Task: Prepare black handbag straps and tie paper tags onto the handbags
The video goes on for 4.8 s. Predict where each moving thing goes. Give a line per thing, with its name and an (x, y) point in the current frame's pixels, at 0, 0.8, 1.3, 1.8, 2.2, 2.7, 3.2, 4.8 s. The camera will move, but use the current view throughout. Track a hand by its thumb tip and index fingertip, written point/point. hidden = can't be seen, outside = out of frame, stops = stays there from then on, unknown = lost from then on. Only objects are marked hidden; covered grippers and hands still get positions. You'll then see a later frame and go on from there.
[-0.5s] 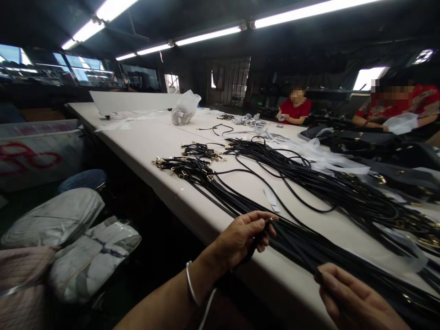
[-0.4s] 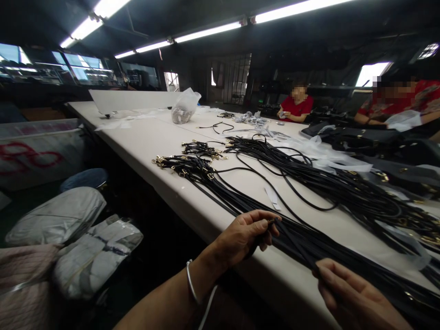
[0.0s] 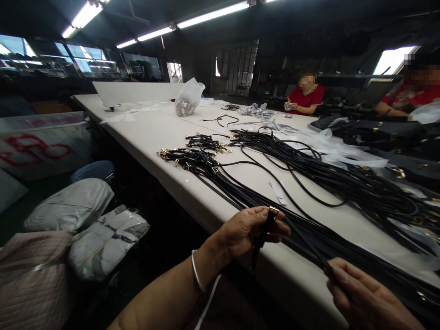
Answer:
black handbag strap with gold buckle: (292, 229) (292, 244) (291, 250) (318, 275) (322, 286) (324, 290) (325, 290) hidden
left hand: (273, 212)/(282, 217) (289, 250)/(287, 231) (290, 253)/(297, 243) (315, 293)/(317, 281) (320, 296)/(311, 305) (317, 290)/(318, 300) (319, 289)/(319, 276) unknown

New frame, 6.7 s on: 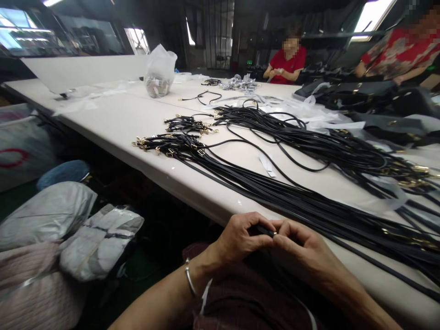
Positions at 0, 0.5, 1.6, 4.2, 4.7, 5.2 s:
black handbag strap with gold buckle: (273, 235) (273, 243) (264, 226) (215, 195) (199, 166) (214, 173)
left hand: (278, 243)/(271, 232) (269, 241)/(258, 247) (256, 254)/(264, 237) (190, 182)/(191, 183) (186, 136)/(187, 137) (212, 146)/(208, 151)
right hand: (272, 236)/(286, 247) (269, 250)/(270, 239) (275, 228)/(269, 245) unknown

